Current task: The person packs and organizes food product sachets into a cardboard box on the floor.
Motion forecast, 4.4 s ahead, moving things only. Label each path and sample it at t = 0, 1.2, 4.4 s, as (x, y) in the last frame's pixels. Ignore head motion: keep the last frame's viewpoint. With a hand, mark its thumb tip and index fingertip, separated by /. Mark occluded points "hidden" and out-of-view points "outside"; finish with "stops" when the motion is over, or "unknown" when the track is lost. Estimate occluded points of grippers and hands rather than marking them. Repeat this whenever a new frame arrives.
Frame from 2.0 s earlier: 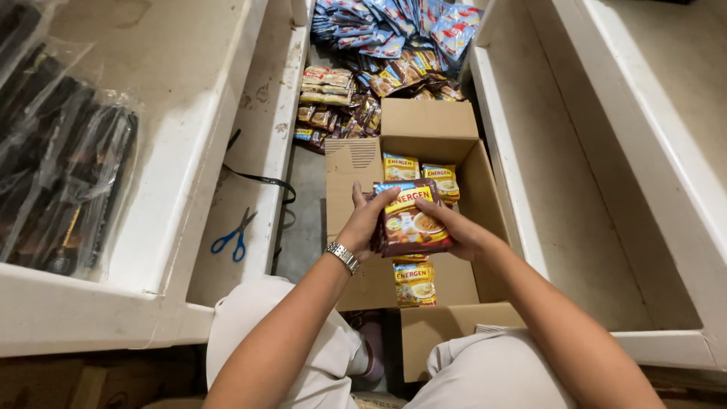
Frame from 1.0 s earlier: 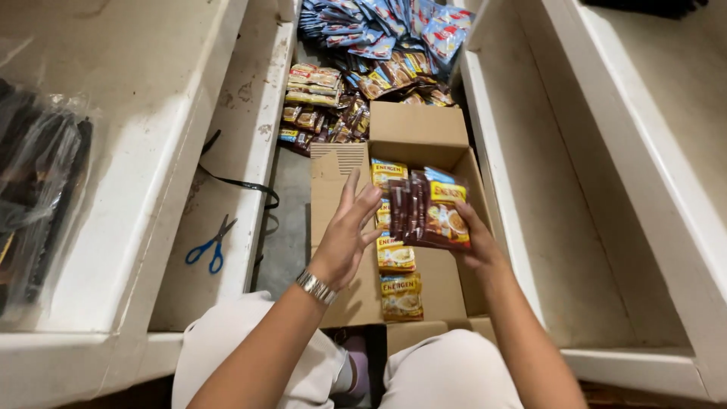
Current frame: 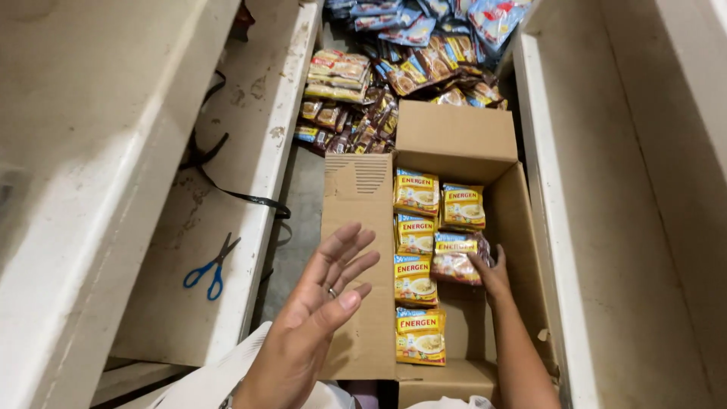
brown Energen sachet bundle: (459, 258) (462, 250) (440, 322)
left hand: (353, 294)/(357, 227) (355, 284)/(358, 227) (312, 128)/(306, 134)
right hand: (470, 253)/(498, 244) (485, 250)/(477, 252) unknown

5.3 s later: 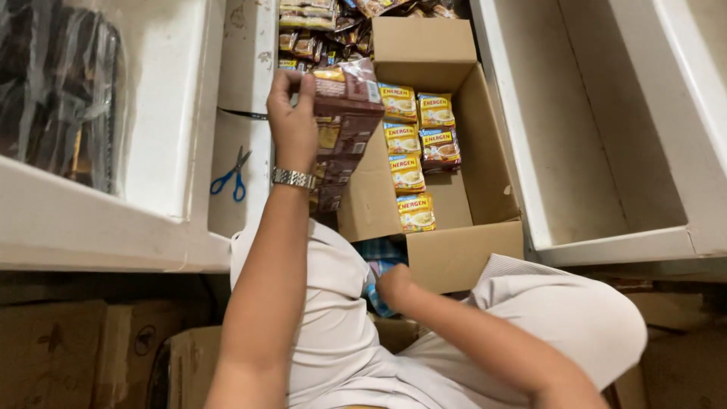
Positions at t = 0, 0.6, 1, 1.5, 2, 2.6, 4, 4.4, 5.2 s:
long brown Energen sachet strip: (338, 131) (351, 124) (352, 124) (374, 140) (399, 116) (368, 141) (419, 64) (454, 88) (428, 119)
blue plaid cloth: (382, 276) (454, 355) hidden hidden hidden hidden hidden hidden hidden
left hand: (309, 74)/(308, 87) (325, 73)/(320, 77) (325, 78)/(320, 81) (339, 77)/(343, 83) (399, 109)/(406, 107) (336, 85)/(336, 77) (366, 108)/(333, 58) (347, 95)/(327, 97) (388, 145)/(390, 136)
right hand: (394, 297)/(392, 292) (724, 395)/(700, 370) (592, 253)/(578, 237) (393, 159)/(386, 157) (450, 71)/(432, 83) (406, 159)/(392, 147) (493, 45)/(474, 32) (593, 18)/(555, 0) (523, 37)/(510, 29)

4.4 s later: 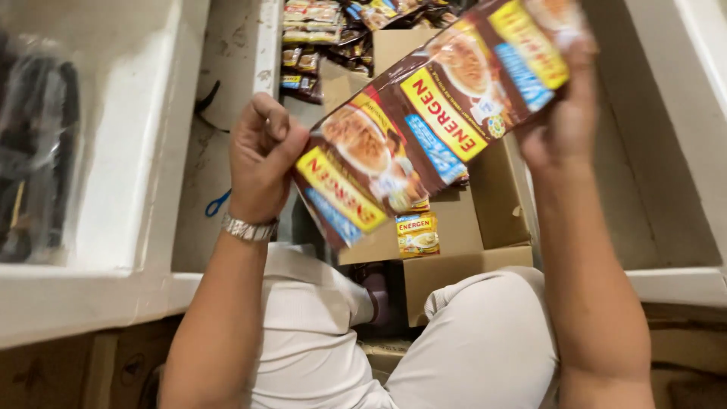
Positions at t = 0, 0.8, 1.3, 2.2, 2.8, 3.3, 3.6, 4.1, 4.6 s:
long brown Energen sachet strip: (432, 119) (410, 148) (359, 190) (417, 133) (351, 152) (348, 154) (411, 114) (390, 126) (348, 152)
left hand: (317, 132)/(296, 135) (371, 174)/(374, 163) (345, 146)/(320, 117) (361, 207)/(366, 176) (332, 145)/(320, 134) (331, 124)/(294, 102) (343, 156)/(340, 141) (338, 144)/(333, 138) (330, 135)/(327, 113)
right hand: (581, 38)/(540, 16) (505, 61)/(491, 51) (402, 161)/(390, 126) (498, 69)/(500, 54) (383, 158)/(398, 108) (351, 165)/(376, 118) (475, 81)/(477, 58) (437, 97)/(483, 55) (383, 146)/(401, 91)

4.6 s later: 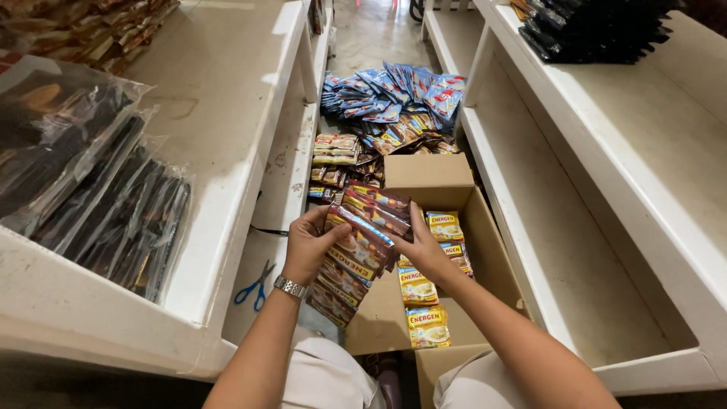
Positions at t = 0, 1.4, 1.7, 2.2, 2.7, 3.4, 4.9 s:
long brown Energen sachet strip: (361, 241) (407, 217) (399, 219) (366, 235) (362, 244) (375, 223) (381, 238)
left hand: (348, 228)/(346, 213) (360, 246)/(361, 234) (354, 240)/(346, 216) (353, 226)/(320, 185) (353, 218)/(356, 222) (365, 228)/(344, 219) (367, 231)/(336, 216)
right hand: (388, 236)/(401, 197) (445, 194)/(469, 173) (426, 202)/(462, 175) (389, 234)/(403, 201) (389, 228)/(406, 210) (403, 215)/(405, 211) (406, 231)/(385, 235)

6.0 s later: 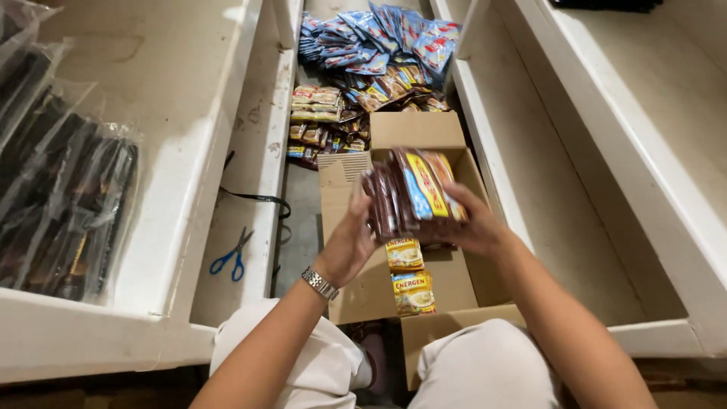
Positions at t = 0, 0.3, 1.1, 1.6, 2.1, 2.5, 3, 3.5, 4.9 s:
long brown Energen sachet strip: (413, 197) (436, 232) (453, 246) (441, 260) (435, 271) (432, 262) (438, 266) stops
short brown Energen sachet strip: hidden hidden hidden hidden hidden hidden hidden (352, 162) (326, 154)
open cardboard box: (432, 239) (432, 239) (432, 239) (432, 239) (432, 239) (432, 239) (421, 245) (427, 242) (404, 254)
left hand: (358, 199)/(357, 170) (382, 210)/(365, 190) (454, 242)/(421, 224) (439, 254)/(422, 249) (411, 277)/(391, 249) (417, 267)/(411, 244) (375, 263)/(345, 238) (382, 261)/(359, 232) (311, 160)/(307, 161)
right hand: (448, 185)/(417, 193) (469, 229)/(436, 221) (461, 259)/(476, 250) (447, 263)/(440, 267) (445, 266)/(436, 273) (427, 276)/(463, 273) (476, 268)/(490, 245) (497, 283)/(506, 277) (480, 305)/(493, 293)

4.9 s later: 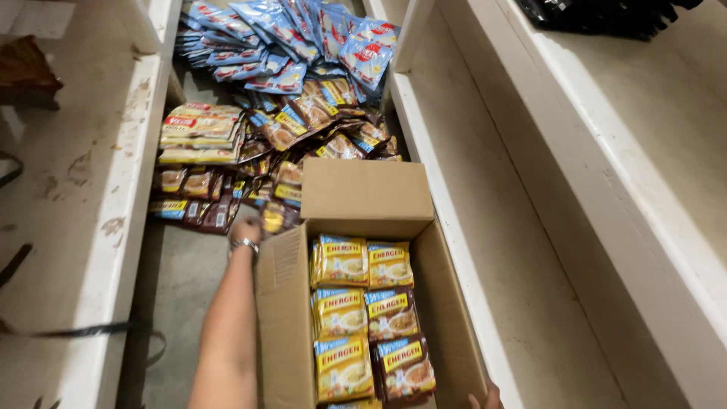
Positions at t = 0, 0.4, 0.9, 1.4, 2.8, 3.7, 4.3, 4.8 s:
short brown Energen sachet strip: (276, 214) (229, 206) outside outside outside outside outside outside
open cardboard box: (381, 335) (391, 363) (416, 368) stops
left hand: (259, 215)/(254, 216) (172, 174)/(171, 184) outside (268, 350)/(266, 350) outside outside/(123, 390) outside outside/(250, 401)
right hand: (472, 392)/(486, 376) outside/(495, 398) outside outside outside outside outside outside/(358, 387)

